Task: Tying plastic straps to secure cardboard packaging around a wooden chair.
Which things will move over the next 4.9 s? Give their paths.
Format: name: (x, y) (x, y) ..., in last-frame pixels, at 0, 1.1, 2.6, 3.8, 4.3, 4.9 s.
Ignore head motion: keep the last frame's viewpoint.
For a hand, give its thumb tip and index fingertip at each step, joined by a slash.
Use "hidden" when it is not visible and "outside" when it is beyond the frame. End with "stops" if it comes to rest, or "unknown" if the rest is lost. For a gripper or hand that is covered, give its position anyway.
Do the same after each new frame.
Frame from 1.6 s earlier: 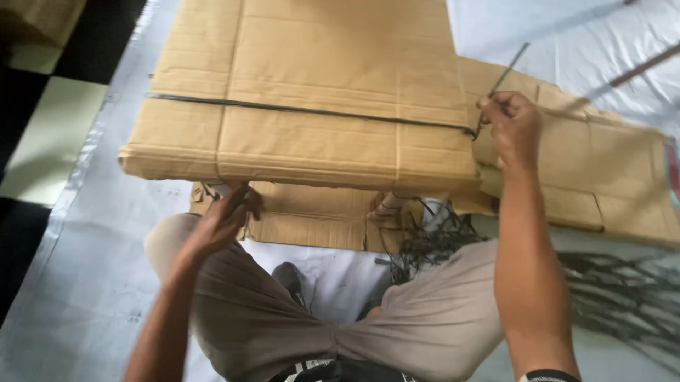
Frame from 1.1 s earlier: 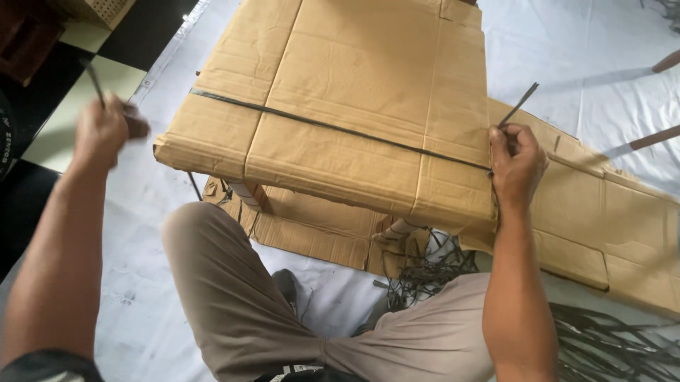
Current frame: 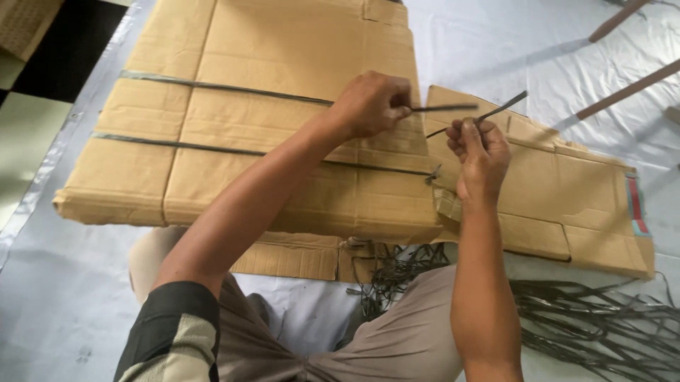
left hand: (407, 116)/(406, 109) (386, 127)/(389, 121) (393, 113)/(396, 99) (433, 124)/(433, 122) (414, 116)/(408, 110) (416, 117)/(406, 109)
right hand: (470, 122)/(469, 125) (423, 119)/(429, 123) (428, 119)/(446, 112) (439, 116)/(431, 122) (434, 121)/(431, 122) (428, 127)/(428, 128)

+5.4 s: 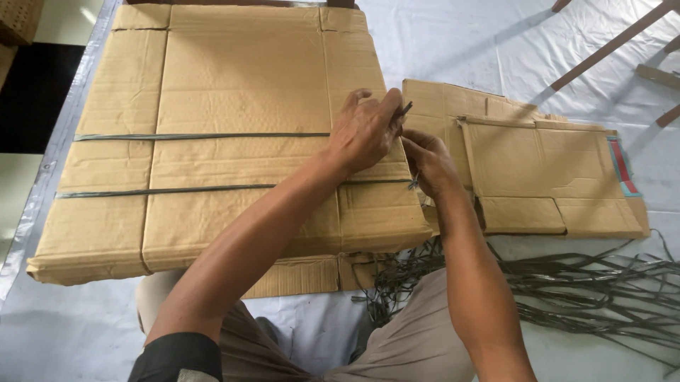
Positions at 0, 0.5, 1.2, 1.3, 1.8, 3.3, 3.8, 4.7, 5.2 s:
left hand: (403, 119)/(395, 115) (398, 139)/(398, 133) (397, 139)/(396, 134) (399, 136)/(394, 132) (397, 137)/(393, 133) (393, 139)/(395, 134) (393, 143)/(392, 139) (386, 134)/(384, 129) (382, 137)/(389, 130)
right hand: (396, 137)/(393, 134) (405, 136)/(403, 136) (407, 138)/(400, 148) (409, 138)/(407, 144) (405, 137)/(404, 140) (407, 136)/(398, 144) (405, 136)/(397, 142) (401, 164)/(399, 164) (404, 160)/(405, 150)

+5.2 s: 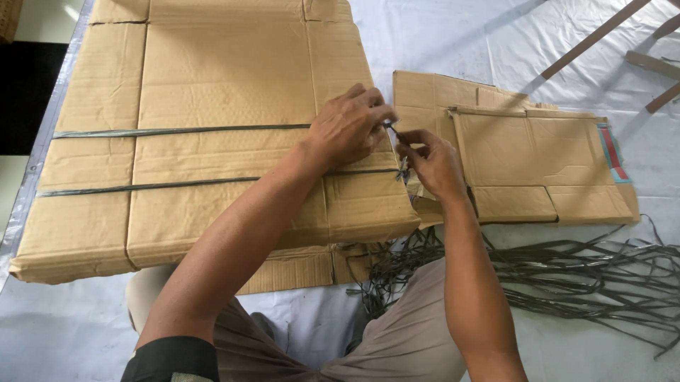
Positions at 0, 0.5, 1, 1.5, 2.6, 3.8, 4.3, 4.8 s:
dark plastic strap: (227, 128) (226, 129) (268, 112) stops
dark plastic strap: hidden hidden hidden hidden (361, 263) (385, 253) stops
left hand: (376, 126)/(383, 119) (377, 122)/(387, 116) (420, 134)/(435, 125) (369, 262)/(376, 255) (357, 263)/(352, 268) (355, 249)/(353, 243) stops
right hand: (399, 148)/(399, 139) (402, 152)/(401, 140) (412, 170)/(412, 162) (423, 216)/(423, 212) (369, 277)/(370, 281) (417, 244)/(434, 242) (408, 245)/(416, 242) (421, 243)/(422, 249)

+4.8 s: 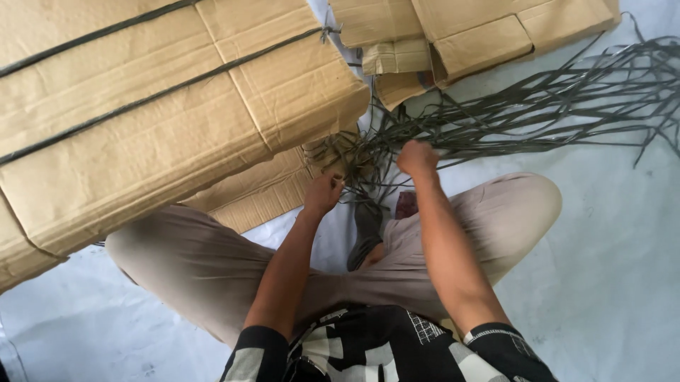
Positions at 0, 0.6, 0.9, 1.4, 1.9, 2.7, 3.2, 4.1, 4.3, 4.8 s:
dark plastic strap: (372, 178) (371, 167) (345, 184) (240, 213) (169, 220) (128, 215) (147, 216) (204, 215) (193, 232) (210, 211)
left hand: (340, 184)/(339, 179) (367, 169)/(365, 161) (337, 175)/(337, 181) (226, 217)/(237, 212) (132, 233)/(140, 226) outside/(7, 234) (60, 273)/(90, 266) (296, 199)/(307, 204) (241, 162)/(257, 157) (287, 155)/(285, 151)
right hand: (408, 155)/(411, 160) (374, 162)/(375, 153) (353, 191)/(351, 187) (243, 218)/(245, 213) (194, 222)/(201, 223) (138, 191)/(140, 196) (198, 213)/(197, 211) (245, 199)/(241, 187) (298, 171)/(319, 168) (340, 99)/(344, 81)

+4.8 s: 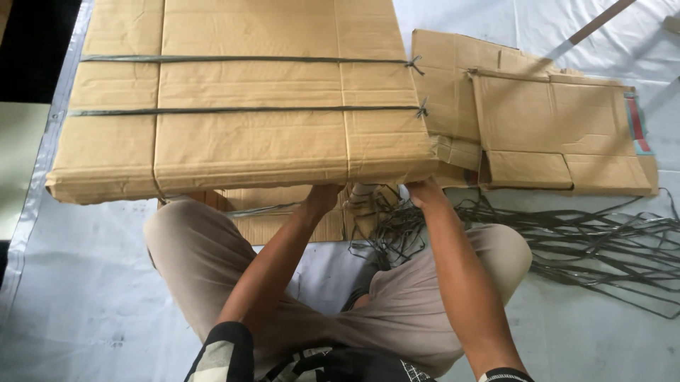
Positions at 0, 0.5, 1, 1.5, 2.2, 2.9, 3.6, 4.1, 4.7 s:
dark plastic strap: (266, 209) (259, 212) (244, 226) (473, 75) (410, 44) (247, 34) (252, 31) (250, 32) (245, 31)
left hand: (345, 186)/(343, 182) (348, 182)/(345, 184) (326, 189)/(321, 180) (168, 232)/(172, 212) (78, 36)/(70, 26) (393, 30)/(394, 33) (395, 33)/(396, 32) (393, 38)/(388, 36) (380, 32)/(390, 6)
right hand: (425, 159)/(431, 147) (426, 138)/(428, 133) (430, 125)/(429, 126) (459, 79)/(459, 82) (407, 62)/(415, 62) (403, 55)/(406, 54) (430, 30)/(432, 30) (412, 31)/(414, 26) (400, 26)/(403, 23)

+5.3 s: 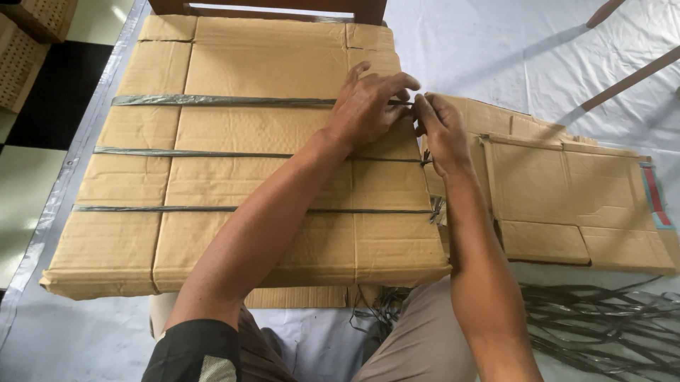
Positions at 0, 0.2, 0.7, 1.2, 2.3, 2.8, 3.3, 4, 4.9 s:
left hand: (402, 110)/(415, 86) (410, 112)/(421, 101) (410, 103)/(403, 107) (392, 92)/(383, 100) (416, 121)/(415, 111) (417, 117)/(410, 115) (416, 115)/(411, 110) (413, 114)/(414, 106) (409, 112)/(408, 111)
right hand: (419, 100)/(409, 112) (420, 95)/(409, 107) (424, 98)/(423, 100) (420, 106)/(424, 108) (414, 111)/(410, 111) (433, 101)/(431, 107) (424, 116)/(415, 122) (421, 118)/(419, 119) (421, 122)/(420, 127)

